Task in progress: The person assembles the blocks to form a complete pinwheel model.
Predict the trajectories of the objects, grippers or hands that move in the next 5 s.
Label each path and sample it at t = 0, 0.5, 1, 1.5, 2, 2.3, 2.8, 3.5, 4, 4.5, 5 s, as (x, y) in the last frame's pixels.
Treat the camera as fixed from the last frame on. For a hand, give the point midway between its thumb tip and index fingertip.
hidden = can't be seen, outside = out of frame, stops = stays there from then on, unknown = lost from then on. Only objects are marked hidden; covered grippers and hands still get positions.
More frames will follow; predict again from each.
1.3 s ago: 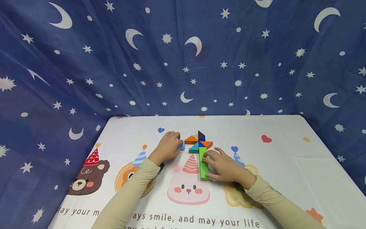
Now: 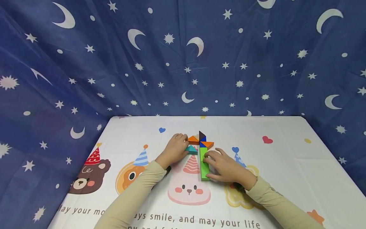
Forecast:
light blue triangular block: hidden hidden hidden hidden (180, 146) (179, 146) (178, 149) (187, 147) (192, 146) (191, 145) (188, 149)
left hand: (188, 149) (191, 155) (192, 147) (193, 147) (181, 143) (177, 145) (175, 150) (185, 147) (189, 145) stops

